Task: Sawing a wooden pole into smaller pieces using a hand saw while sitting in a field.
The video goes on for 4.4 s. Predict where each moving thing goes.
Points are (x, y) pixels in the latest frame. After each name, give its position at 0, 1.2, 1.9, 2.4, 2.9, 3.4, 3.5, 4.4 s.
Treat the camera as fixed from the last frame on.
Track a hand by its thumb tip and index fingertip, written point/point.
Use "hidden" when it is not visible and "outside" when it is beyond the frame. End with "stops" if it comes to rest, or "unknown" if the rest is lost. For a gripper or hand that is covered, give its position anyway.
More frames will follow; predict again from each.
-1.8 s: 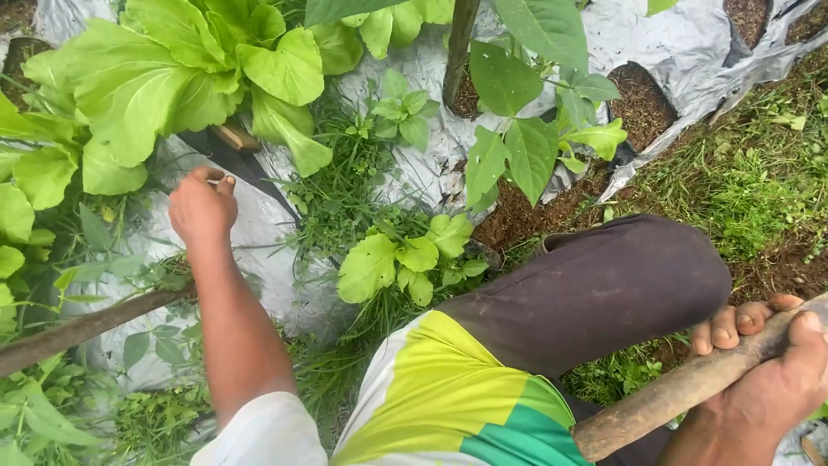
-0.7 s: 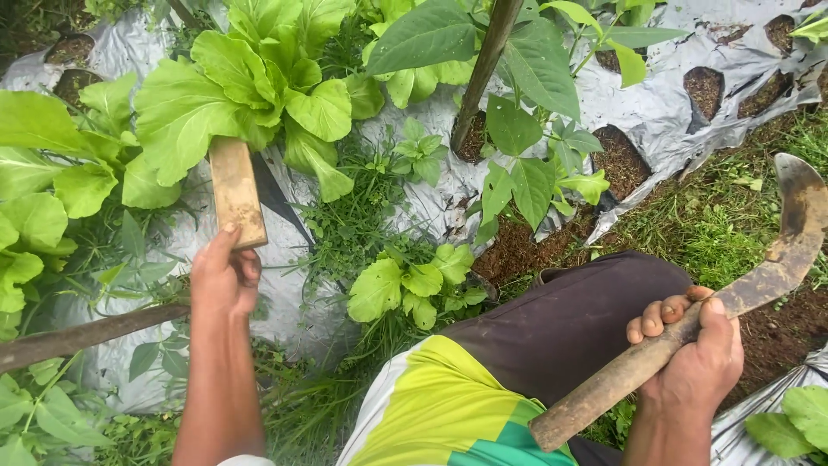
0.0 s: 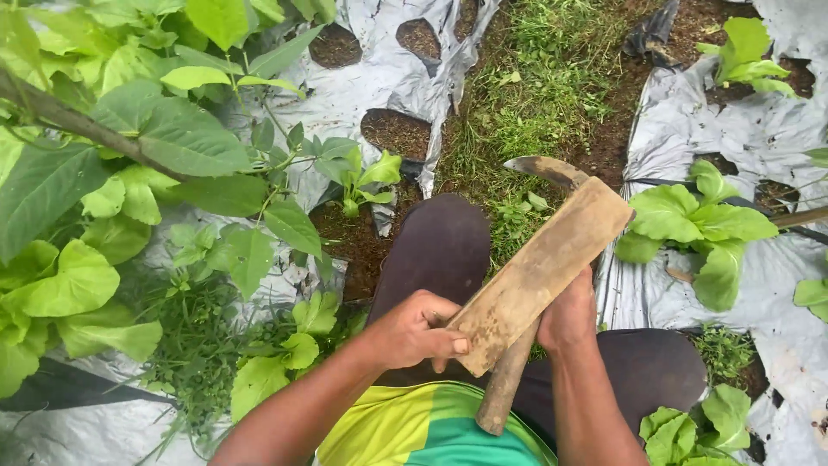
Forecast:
sickle with wooden handle: (528, 334) (572, 301) (553, 222) (608, 237) (502, 166) (548, 170) (543, 177) (570, 187)
tan rectangular whetstone: (540, 276) (643, 302) (640, 347) (616, 327) (616, 278) (655, 373) (651, 378) (592, 328)
left hand: (469, 354)/(453, 357) (559, 351)/(555, 272) (554, 202)/(557, 155) (610, 242)/(633, 178) (540, 219)/(547, 207) (586, 204)/(579, 218) (583, 208)/(577, 229) (591, 214)/(592, 235)
right hand: (585, 262)/(557, 239) (663, 298)/(621, 270) (655, 336)/(608, 311) (629, 312)/(601, 304) (624, 271)/(593, 256) (663, 381)/(602, 370) (656, 390)/(599, 380) (592, 340)/(578, 338)

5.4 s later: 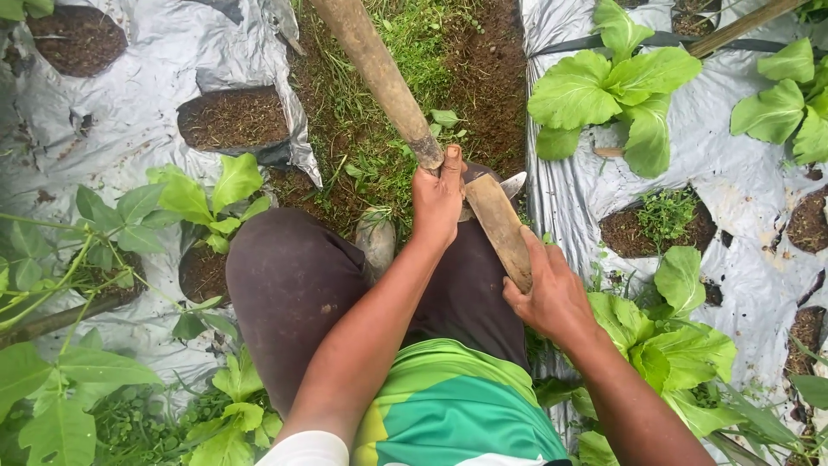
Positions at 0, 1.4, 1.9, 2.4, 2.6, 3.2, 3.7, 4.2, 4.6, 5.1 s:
tan rectangular whetstone: (502, 233) (482, 191) (483, 190) (485, 196) (486, 195) (481, 186) (488, 203) stops
right hand: (510, 283)/(527, 227) (480, 248)/(489, 214) (481, 242)/(489, 208) (482, 246)/(491, 213) (482, 247)/(492, 216) (483, 239)/(488, 205) (488, 250)/(493, 216) stops

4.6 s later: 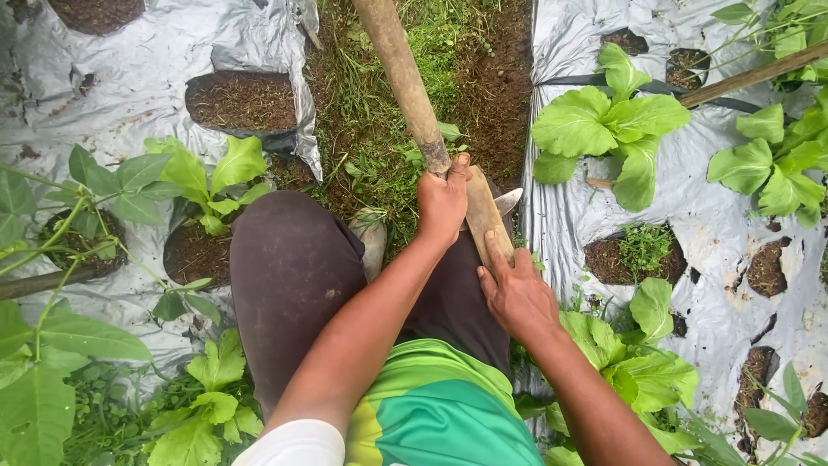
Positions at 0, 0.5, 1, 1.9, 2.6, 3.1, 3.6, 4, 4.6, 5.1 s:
tan rectangular whetstone: (486, 221) (486, 217) (478, 196) (478, 188) (488, 218) (482, 192) (483, 186) (484, 186) (489, 223) (493, 217)
right hand: (480, 264)/(487, 234) (481, 263)/(487, 234) (478, 247)/(485, 216) (480, 240)/(485, 211) (485, 266)/(490, 233) (484, 247)/(489, 217) (483, 240)/(488, 211) (483, 241)/(488, 210) (485, 270)/(491, 239) (486, 262)/(494, 231)

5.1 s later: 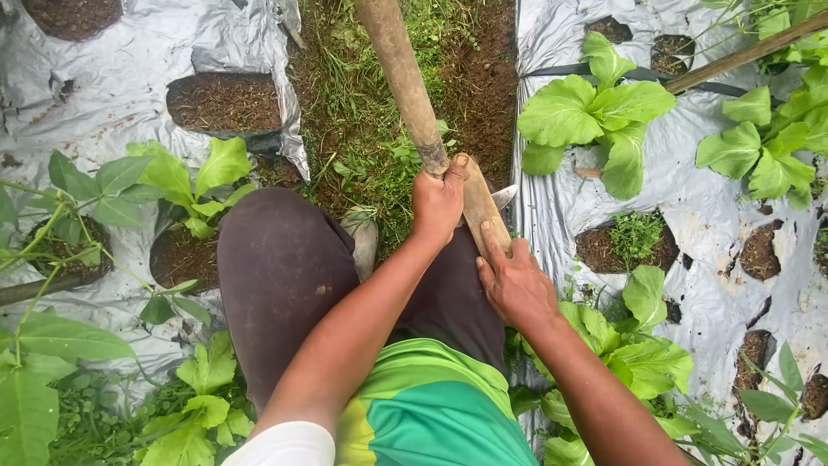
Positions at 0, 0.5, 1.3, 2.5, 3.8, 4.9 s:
sickle with wooden handle: (422, 124) (419, 121) (424, 118) (440, 110) (443, 107) (441, 102)
tan rectangular whetstone: (483, 211) (473, 185) (477, 183) (493, 188) (493, 182) (499, 208)
left hand: (461, 155)/(466, 176) (462, 160)/(465, 181) (467, 156)/(471, 176) (479, 154)/(484, 173) (482, 156)/(486, 175) (480, 147)/(487, 166)
right hand: (477, 256)/(484, 225) (472, 241)/(475, 212) (476, 237)/(481, 209) (487, 242)/(494, 211) (487, 239)/(494, 209) (495, 257)/(502, 225)

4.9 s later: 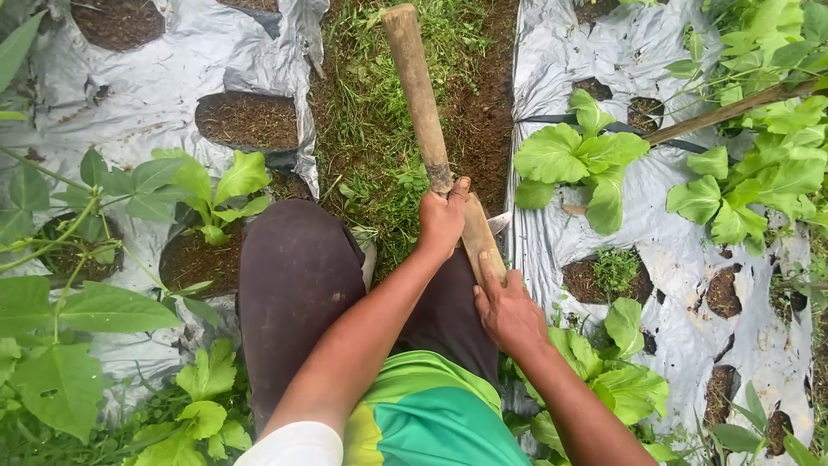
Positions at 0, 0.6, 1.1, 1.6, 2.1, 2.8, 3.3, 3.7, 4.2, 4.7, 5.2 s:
tan rectangular whetstone: (479, 241) (472, 211) (472, 222) (470, 210) (473, 242) (468, 212) (473, 236) (471, 238) (473, 242) (476, 219) (472, 206)
right hand: (476, 285)/(481, 257) (472, 261)/(477, 233) (471, 271)/(476, 244) (467, 254)/(472, 226) (473, 287)/(477, 257) (468, 260)/(472, 233) (470, 280)/(474, 251) (468, 278)/(472, 250) (471, 286)/(477, 258) (472, 268)/(477, 239) (472, 256)/(477, 228)

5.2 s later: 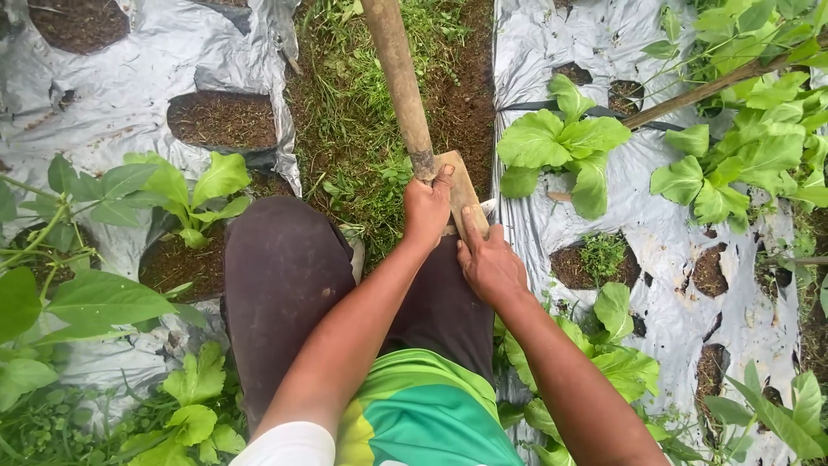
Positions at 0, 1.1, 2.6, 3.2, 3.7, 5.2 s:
tan rectangular whetstone: (463, 198) (478, 235) (476, 235) (466, 207) stops
right hand: (465, 248)/(469, 220) (474, 279)/(478, 249) (471, 275)/(476, 246) (465, 259)/(470, 233) stops

